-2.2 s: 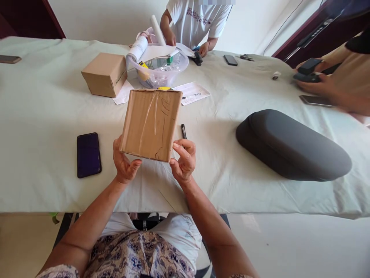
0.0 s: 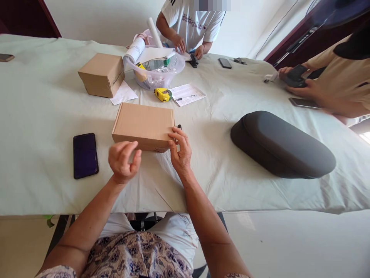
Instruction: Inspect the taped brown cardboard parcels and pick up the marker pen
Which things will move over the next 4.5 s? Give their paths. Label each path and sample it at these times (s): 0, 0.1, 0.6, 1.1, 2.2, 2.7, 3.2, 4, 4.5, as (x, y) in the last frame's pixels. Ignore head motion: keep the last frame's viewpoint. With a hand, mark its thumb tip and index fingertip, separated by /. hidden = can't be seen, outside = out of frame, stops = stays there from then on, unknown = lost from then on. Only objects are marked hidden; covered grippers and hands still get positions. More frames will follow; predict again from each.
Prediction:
taped brown cardboard parcel with scribbles: (144, 127) (145, 127) (147, 132) (145, 131) (154, 126) (152, 126) (151, 126) (150, 126) (144, 124)
left hand: (139, 153)/(137, 144) (132, 145)/(119, 132) (149, 147)/(121, 128) (136, 141)/(124, 128) (149, 152)/(147, 142) (141, 147)/(140, 137) (139, 146)/(139, 136) (142, 145)/(137, 136) (135, 142)/(130, 133)
right hand: (170, 141)/(168, 136) (168, 141)/(168, 136) (153, 148)/(170, 144) (165, 145)/(167, 144) (156, 149)/(175, 131) (172, 141)/(177, 135) (171, 141)/(170, 140) (166, 144)/(169, 137) (163, 146)/(165, 137)

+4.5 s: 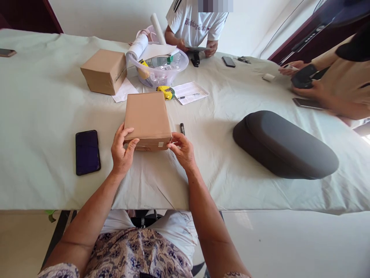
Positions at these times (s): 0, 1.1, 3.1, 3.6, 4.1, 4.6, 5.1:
taped brown cardboard parcel with scribbles: (147, 121) (150, 117) (153, 118) (147, 118) (153, 121) (167, 128) (168, 132)
left hand: (138, 139)/(133, 130) (130, 136)/(127, 128) (147, 144)/(136, 136) (152, 147)/(115, 123) (157, 151)/(133, 128) (158, 160)/(144, 133) (149, 157)/(134, 125)
right hand: (166, 144)/(168, 136) (168, 144)/(177, 132) (160, 146)/(170, 126) (156, 149)/(157, 133) (163, 149)/(177, 127) (177, 144)/(203, 121) (203, 132)/(200, 129)

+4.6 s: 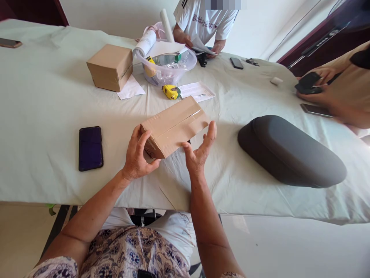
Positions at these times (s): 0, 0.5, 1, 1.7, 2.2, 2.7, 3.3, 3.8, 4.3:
taped brown cardboard parcel with scribbles: (172, 127) (173, 132) (159, 130) (157, 130) (157, 129) (154, 123) (157, 122) stops
left hand: (161, 160)/(148, 132) (153, 156)/(140, 123) (144, 142)/(126, 121) (163, 145)/(143, 135) (133, 137)/(140, 130) (158, 152)/(152, 127) (162, 154)/(157, 133) (155, 152)/(156, 133) (149, 146)/(150, 131)
right hand: (182, 144)/(210, 122) (209, 133)/(205, 130) (183, 141)/(193, 133) (166, 143)/(187, 143) (191, 142)/(186, 139) (170, 153)/(166, 145) (168, 147)/(187, 129) (188, 140)/(186, 134) (182, 141)/(179, 137)

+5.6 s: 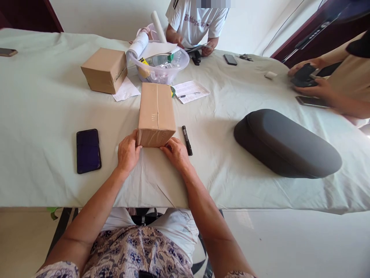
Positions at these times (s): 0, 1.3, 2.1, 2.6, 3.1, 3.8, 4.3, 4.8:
taped brown cardboard parcel with scribbles: (157, 115) (161, 122) (162, 119) (157, 118) (157, 124) (181, 131) (170, 125) (169, 125)
left hand: (139, 145)/(138, 132) (148, 142)/(147, 132) (134, 140)/(140, 136) (136, 139)/(134, 133) (142, 147)/(133, 118) (156, 165)/(144, 128) (154, 157)/(136, 126) (151, 149)/(127, 113)
right hand: (161, 147)/(162, 147) (189, 129)/(185, 134) (181, 134)/(181, 127) (177, 144)/(178, 132) (169, 159)/(172, 149) (217, 152)/(196, 130) (189, 140)/(186, 130) (179, 144)/(187, 126)

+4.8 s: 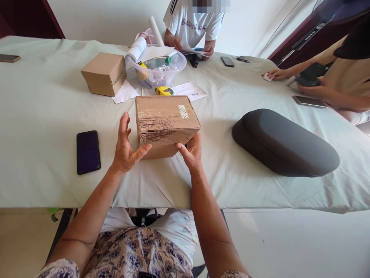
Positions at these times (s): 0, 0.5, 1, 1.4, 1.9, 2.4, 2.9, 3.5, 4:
black marker pen: (182, 131) (182, 131) (182, 131) (182, 131) (180, 147) (185, 148) hidden hidden (180, 143)
left hand: (149, 149)/(126, 115) (151, 135)/(149, 115) (152, 136)/(149, 116) (154, 138)/(147, 116) (156, 136)/(146, 116) (157, 138)/(146, 119) (158, 140)/(145, 118) (158, 142)/(144, 119) (156, 142)/(141, 118)
right hand: (177, 145)/(185, 127) (177, 143)/(182, 128) (177, 143)/(182, 127) (185, 136)/(183, 133) (189, 139)/(185, 138) (213, 154)/(221, 144) (171, 162)/(172, 152) (176, 150)/(181, 140) (180, 142)/(179, 136)

